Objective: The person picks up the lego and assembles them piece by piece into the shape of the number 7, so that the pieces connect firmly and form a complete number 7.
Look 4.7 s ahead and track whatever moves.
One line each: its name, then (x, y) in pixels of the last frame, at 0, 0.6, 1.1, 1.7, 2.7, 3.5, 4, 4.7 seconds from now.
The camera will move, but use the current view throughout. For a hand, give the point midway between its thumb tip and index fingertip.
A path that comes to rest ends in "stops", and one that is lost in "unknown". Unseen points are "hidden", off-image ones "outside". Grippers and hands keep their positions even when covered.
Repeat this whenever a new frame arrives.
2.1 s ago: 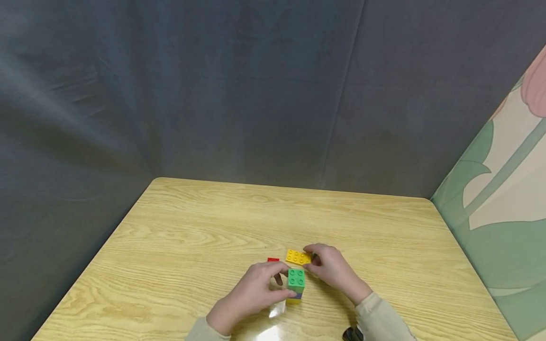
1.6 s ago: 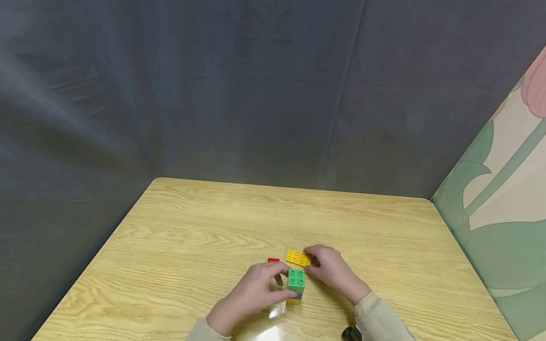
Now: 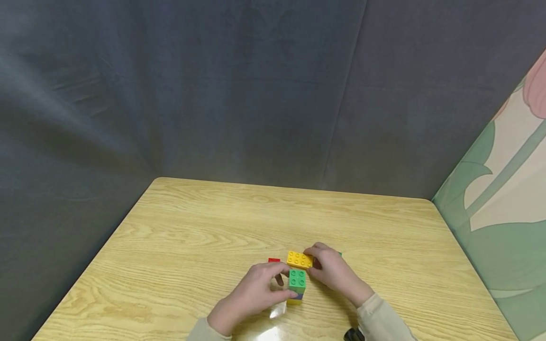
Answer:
long yellow lego brick: (299, 260) (301, 258) (307, 258) (311, 260) (306, 272) (296, 274) (293, 273) (290, 274)
right hand: (312, 262) (313, 261) (319, 261) (324, 262) (319, 272) (311, 276) (306, 277) (302, 277)

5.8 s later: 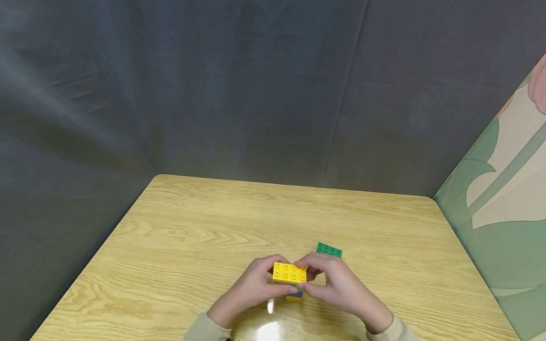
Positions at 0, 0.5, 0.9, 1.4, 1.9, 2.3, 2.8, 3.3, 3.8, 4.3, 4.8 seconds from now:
left hand: (301, 281) (301, 281) (302, 282) (301, 281) (300, 281) (295, 280) (288, 274) (282, 266) (279, 260) stops

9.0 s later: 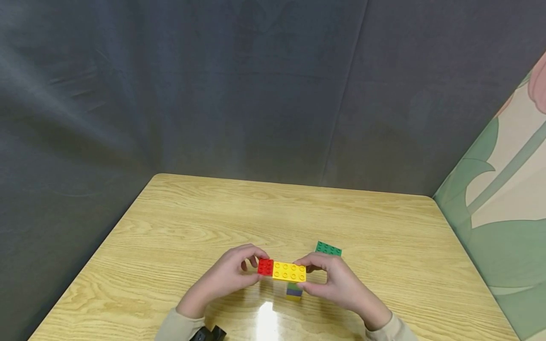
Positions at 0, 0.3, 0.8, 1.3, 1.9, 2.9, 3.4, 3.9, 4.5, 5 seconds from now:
left hand: (272, 270) (271, 269) (271, 272) (273, 271) (273, 271) (277, 272) (279, 273) stops

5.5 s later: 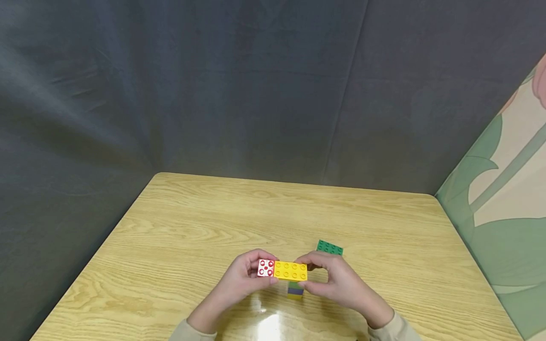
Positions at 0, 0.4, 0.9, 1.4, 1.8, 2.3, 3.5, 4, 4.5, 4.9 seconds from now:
right hand: (301, 275) (302, 274) (306, 273) (316, 267) (324, 260) (334, 253) (346, 244) (345, 247) (342, 250) (342, 253)

